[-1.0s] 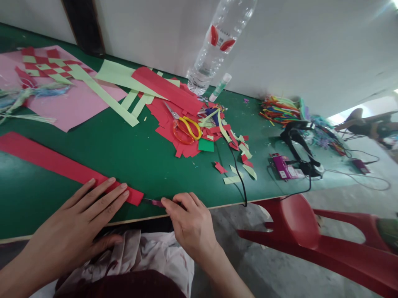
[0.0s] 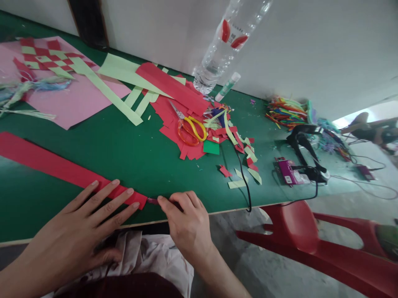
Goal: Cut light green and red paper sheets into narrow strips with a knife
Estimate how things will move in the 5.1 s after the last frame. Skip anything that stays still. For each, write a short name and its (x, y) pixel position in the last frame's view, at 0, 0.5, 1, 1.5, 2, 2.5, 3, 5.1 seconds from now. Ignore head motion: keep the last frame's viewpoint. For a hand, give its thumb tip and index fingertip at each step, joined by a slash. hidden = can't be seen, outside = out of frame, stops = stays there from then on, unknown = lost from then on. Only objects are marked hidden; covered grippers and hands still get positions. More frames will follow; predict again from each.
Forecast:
small purple craft knife: (154, 201) (155, 198) (153, 195) (152, 193) (146, 192) (148, 187) (168, 171) (182, 130)
long folded red paper strip: (73, 172) (72, 172) (73, 172) (73, 172) (71, 172) (72, 172) (70, 169) (114, 193)
left hand: (125, 252)/(139, 205) (127, 259)/(141, 205) (125, 259)/(139, 206) (124, 261)/(139, 207) (125, 263)/(139, 205) (126, 261)/(140, 206) (115, 216)/(127, 189) (133, 168)/(141, 164)
right hand: (170, 202)/(159, 198) (167, 197)/(156, 194) (167, 189)/(156, 190) (164, 187)/(153, 189) (159, 187)/(149, 188) (157, 184)/(149, 185) (177, 175)/(170, 171) (144, 122)/(154, 130)

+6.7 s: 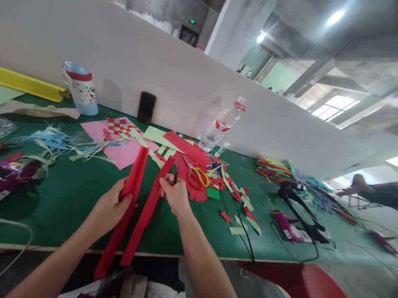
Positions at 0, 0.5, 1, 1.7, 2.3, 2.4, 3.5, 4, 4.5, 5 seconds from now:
small purple craft knife: (176, 175) (190, 158) (168, 168) (187, 138) (188, 246) (184, 251) (178, 252) (172, 254) stops
long folded red paper strip: (126, 211) (110, 207) (113, 206) (117, 205) (118, 207) (117, 206) (115, 205) (117, 204) stops
narrow red paper strip: (146, 214) (157, 200) (162, 197) (164, 156) stops
narrow red paper strip: (154, 196) (161, 182) (161, 189) (176, 154) (180, 154) stops
left hand: (136, 193)/(134, 183) (123, 186)/(121, 185) unknown
right hand: (159, 175)/(161, 182) (181, 160)/(180, 159) (163, 176)/(171, 163) (178, 140)/(181, 139) (187, 249)/(178, 244) (184, 258)/(174, 248) (184, 257)/(175, 244) (184, 257)/(175, 253) stops

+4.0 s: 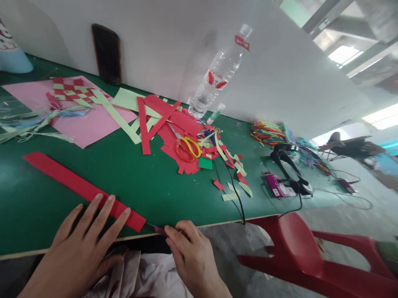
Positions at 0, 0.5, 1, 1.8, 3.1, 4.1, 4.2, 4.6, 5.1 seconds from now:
small purple craft knife: (162, 231) (161, 230) (161, 231) (155, 225) (152, 218) (147, 213) (147, 213) (146, 214) (142, 212)
left hand: (126, 254)/(127, 212) (126, 256)/(127, 212) (127, 257)/(126, 212) (128, 262)/(134, 221) (124, 273)/(134, 225) (124, 277)/(137, 224) (122, 276)/(132, 221) (113, 263)/(118, 209) (110, 268)/(116, 210)
right hand: (174, 233)/(165, 229) (175, 233)/(165, 228) (174, 235)/(165, 230) (166, 225)/(159, 220) (161, 216)/(155, 214) (154, 211)/(149, 208) (155, 211)/(150, 208) (153, 212)/(148, 210) (150, 209)/(145, 208)

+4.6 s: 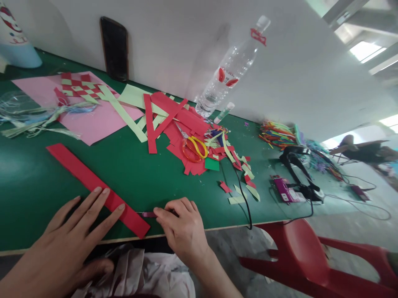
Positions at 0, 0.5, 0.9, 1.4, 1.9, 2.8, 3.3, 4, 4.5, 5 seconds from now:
small purple craft knife: (151, 214) (148, 213) (145, 209) (143, 206) (139, 205) (135, 203) (136, 200) (136, 206) (133, 203) (128, 199)
long folded red paper strip: (97, 188) (99, 188) (98, 188) (98, 187) (101, 190) (102, 192) (104, 191) (106, 198) stops
left hand: (118, 262)/(123, 209) (114, 266)/(121, 210) (116, 273)/(123, 209) (115, 275)/(122, 209) (116, 278)/(123, 210) (116, 280)/(120, 207) (107, 242)/(114, 200) (108, 256)/(106, 196) (107, 259)/(106, 195) (107, 261)/(106, 196)
right hand: (158, 213)/(153, 211) (155, 210)/(150, 208) (153, 209)/(146, 206) (151, 207)/(145, 204) (147, 205)/(142, 201) (141, 202)/(138, 199) (143, 201)/(139, 198) (143, 205)/(139, 203) (141, 202)/(136, 200) (135, 199)/(132, 196)

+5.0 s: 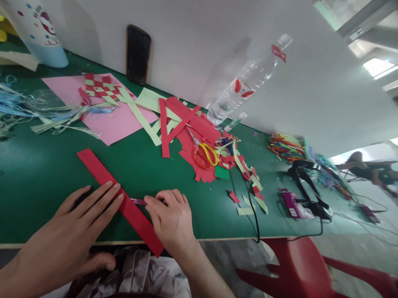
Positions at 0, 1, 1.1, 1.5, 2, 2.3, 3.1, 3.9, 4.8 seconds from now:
long folded red paper strip: (121, 199) (125, 206) (126, 205) (126, 205) (129, 212) (129, 212) (130, 213) (133, 218) (133, 217)
left hand: (119, 263)/(124, 198) (117, 258)/(124, 198) (117, 259)/(124, 199) (116, 262)/(122, 199) (117, 265)/(126, 202) (115, 266)/(127, 204) (111, 266)/(121, 199) (111, 254)/(123, 205) (110, 261)/(123, 206)

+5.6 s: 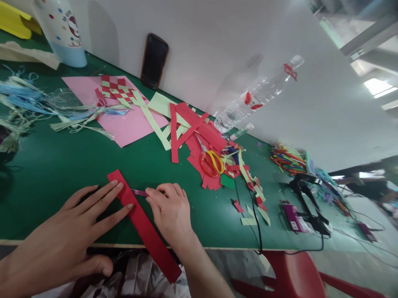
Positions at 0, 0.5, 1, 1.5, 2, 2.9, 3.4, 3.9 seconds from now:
small purple craft knife: (142, 193) (139, 189) (139, 187) (139, 187) (138, 186) (137, 178) (154, 167) (164, 174)
long folded red paper strip: (142, 222) (141, 221) (142, 222) (138, 224) (140, 224) (138, 223) (143, 221) (141, 205)
left hand: (118, 267)/(132, 209) (113, 266)/(133, 209) (120, 251)/(128, 195) (121, 225)/(127, 186) (116, 238)/(128, 193) (114, 243)/(128, 192) (115, 215)/(128, 191) (113, 193)/(118, 190)
right hand: (150, 195)/(146, 191) (145, 192)/(142, 187) (146, 190)/(142, 185) (146, 190)/(142, 186) (145, 189)/(141, 184) (142, 181)/(139, 177) (156, 176)/(155, 166) (142, 208)/(145, 200)

